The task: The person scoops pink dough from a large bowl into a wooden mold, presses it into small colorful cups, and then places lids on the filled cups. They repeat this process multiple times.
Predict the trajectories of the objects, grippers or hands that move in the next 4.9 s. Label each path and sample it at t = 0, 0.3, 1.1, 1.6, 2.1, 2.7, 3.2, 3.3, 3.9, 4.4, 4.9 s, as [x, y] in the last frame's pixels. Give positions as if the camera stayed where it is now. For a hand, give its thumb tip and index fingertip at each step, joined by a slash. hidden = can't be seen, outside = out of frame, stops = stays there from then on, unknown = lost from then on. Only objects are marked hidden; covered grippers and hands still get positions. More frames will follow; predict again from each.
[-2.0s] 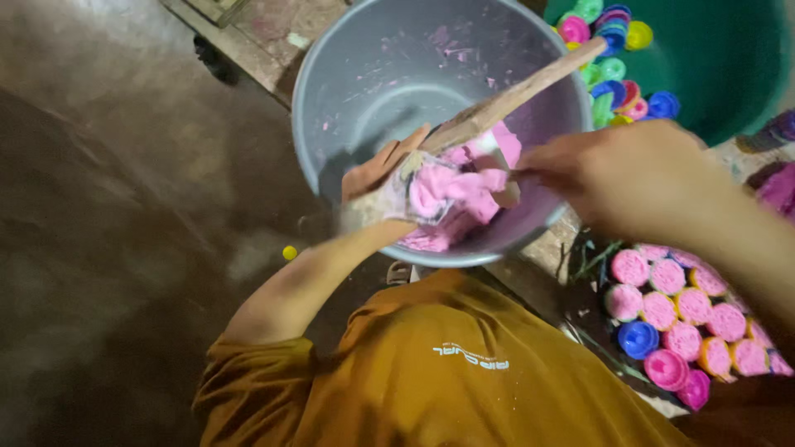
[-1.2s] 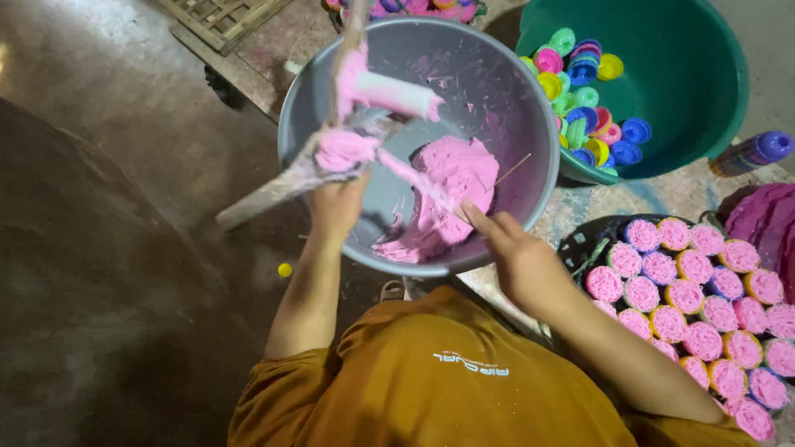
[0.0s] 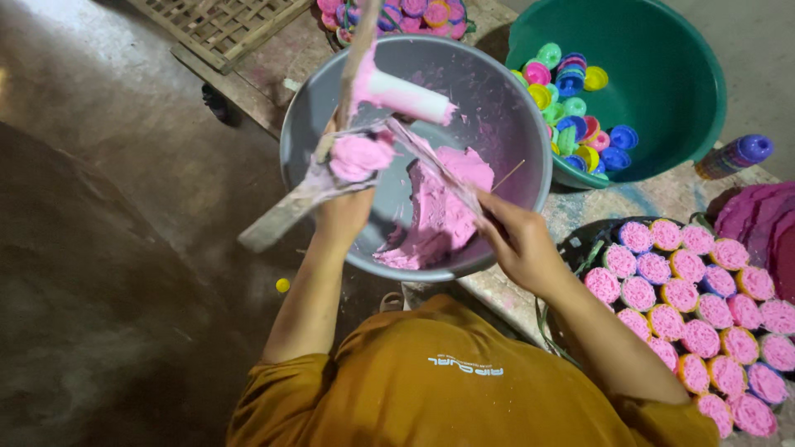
wooden dough press with plunger and brass barrel: [349, 137] [366, 140] [427, 171] [371, 173] [277, 98] [657, 350] outside outside outside outside outside
thin wooden spatula: [437, 171] [411, 219] [452, 198] [431, 192] [437, 183] [443, 246] stops
left hand: [381, 155]/[352, 119] [381, 156]/[342, 105] [424, 202]/[414, 140] [393, 195]/[385, 151] [312, 138]/[285, 89] [601, 403]/[651, 345] outside outside outside [765, 355]/[791, 377] [786, 352]/outside
right hand: [472, 225]/[464, 197] [457, 256]/[442, 223] [488, 218]/[479, 206] [509, 213]/[477, 183] [524, 216]/[525, 176] outside outside outside outside outside outside

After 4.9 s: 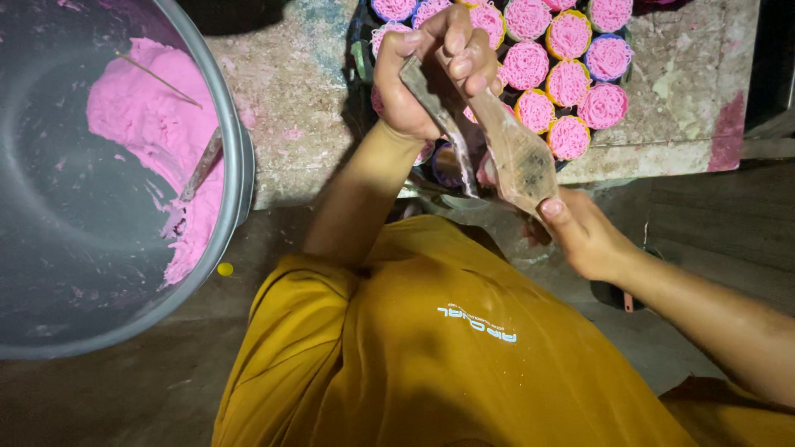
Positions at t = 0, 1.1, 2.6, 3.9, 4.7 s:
wooden dough press with plunger and brass barrel: [497, 149] [523, 139] [571, 156] [589, 155] [676, 210]
left hand: [418, 38]/[446, 53] [454, 7]/[482, 24] [500, 29]/[513, 64] [533, 33]/[554, 62] [519, 195]/[539, 188]
right hand: [554, 203]/[529, 220] [571, 180]/[563, 214] [618, 183]/[610, 235] [634, 190]/[621, 221] [658, 278]/[609, 241]

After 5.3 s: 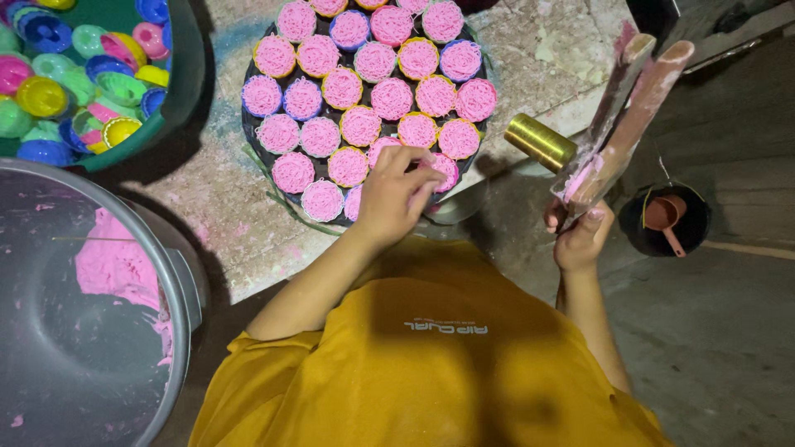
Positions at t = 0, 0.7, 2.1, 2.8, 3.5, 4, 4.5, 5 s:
wooden dough press with plunger and brass barrel: [599, 147] [602, 135] outside [101, 413] [126, 397] [124, 400] outside outside
thin wooden spatula: [163, 304] [163, 304] hidden [140, 305] [160, 374] [75, 375] outside outside
left hand: [432, 188]/[437, 182] [441, 192]/[449, 172] outside [121, 388]/[135, 376] [137, 385]/[147, 367] [138, 390]/[143, 370] outside [16, 375]/outside
right hand: [604, 215]/[559, 197] [603, 210]/[559, 187] outside [143, 278]/[141, 272] [179, 370]/[151, 366] [158, 361]/[151, 356] outside [4, 398]/[11, 378]

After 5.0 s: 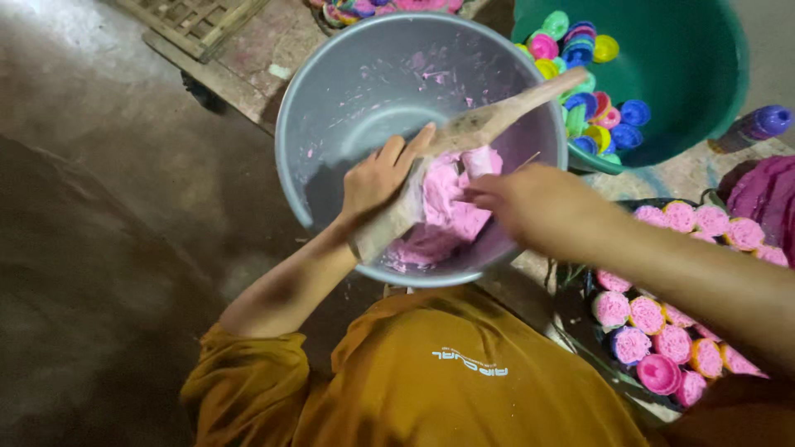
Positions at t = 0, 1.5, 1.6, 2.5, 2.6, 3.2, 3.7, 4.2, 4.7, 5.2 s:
wooden dough press with plunger and brass barrel: [429, 161] [423, 154] [422, 169] [382, 149] [395, 161] [331, 134] [353, 126] [316, 95] [684, 292] [746, 444]
thin wooden spatula: [462, 196] hidden hidden [449, 185] [455, 185] [428, 163] [441, 136] [433, 193] [461, 218] [461, 218]
left hand: [421, 177]/[429, 133] [431, 172]/[440, 133] [429, 189]/[436, 148] [402, 183]/[384, 119] [404, 182]/[396, 113] [352, 160]/[312, 123] [387, 147]/[351, 99] [344, 126]/[334, 116] [588, 328]/[619, 300] [710, 429]/[717, 381]
right hand: [477, 205]/[468, 194] [482, 202]/[479, 186] [472, 218]/[469, 199] [570, 227]/[543, 188] [567, 219]/[541, 189] [501, 194]/[480, 162] [477, 194]/[463, 165] [480, 228]/[461, 199] outside outside

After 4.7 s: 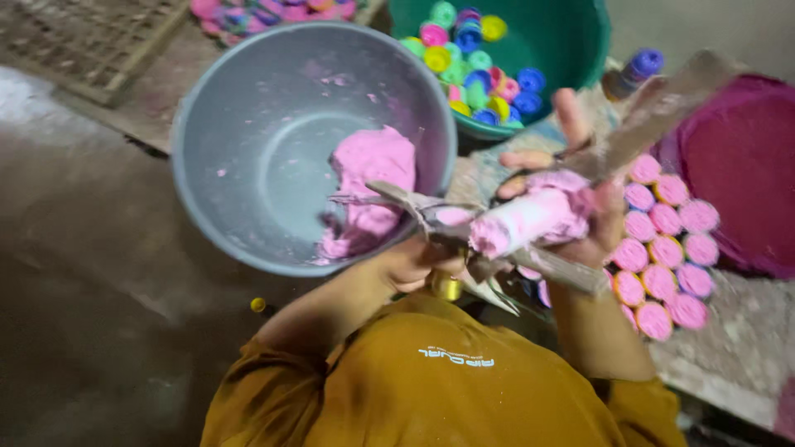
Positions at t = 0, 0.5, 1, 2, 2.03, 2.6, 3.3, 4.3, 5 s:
wooden dough press with plunger and brass barrel: [522, 217] [589, 338] [701, 314] [668, 322] [666, 322] [659, 314] [666, 303] [745, 350] [698, 333]
left hand: [467, 271]/[494, 241] [577, 334]/[579, 292] [656, 298]/[720, 255] [645, 218]/[660, 233] [646, 216]/[661, 232] [637, 207]/[651, 229] [649, 193]/[664, 219] [560, 321]/[591, 303] [680, 220]/[684, 248]
right hand: [614, 193]/[606, 108] [631, 382]/[640, 319] outside/[661, 377] [715, 412]/[652, 427] [712, 409]/[654, 428] [702, 393]/[654, 431] [694, 378]/[666, 419] [780, 428]/[706, 400] [733, 380]/[705, 419]

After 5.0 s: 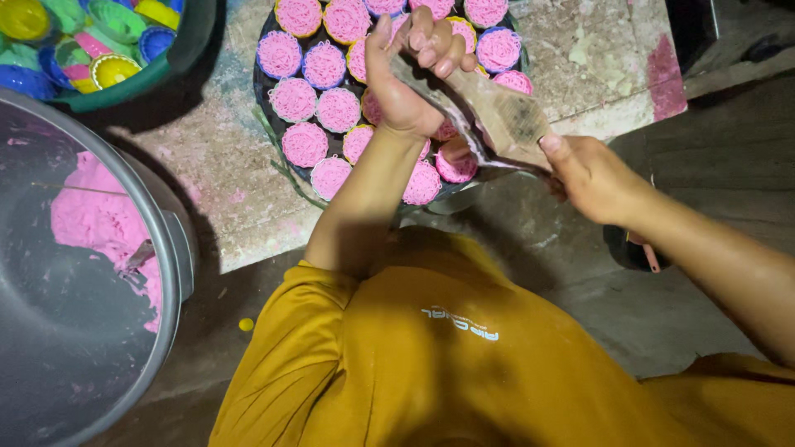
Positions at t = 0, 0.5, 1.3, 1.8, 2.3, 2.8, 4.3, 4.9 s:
wooden dough press with plunger and brass barrel: [494, 122] [498, 125] [556, 90] [592, 80] [541, 71] stops
stack of colorful plastic cups: hidden hidden hidden hidden hidden outside outside [234, 229]
yellow plastic cup: hidden hidden hidden hidden hidden [111, 0] outside [199, 102]
blue plastic cup: hidden hidden hidden hidden hidden [127, 39] outside [231, 228]
left hand: [385, 17]/[412, 49] [396, 15]/[424, 47] [453, 161]/[438, 94] [365, 182]/[361, 135] [181, 208]/[153, 162] outside outside [201, 205]/[239, 189]
right hand: [550, 140]/[556, 184] [559, 139]/[561, 186] [603, 151]/[562, 155] [577, 122]/[604, 129] outside [137, 51]/outside outside [208, 86]/[160, 66]

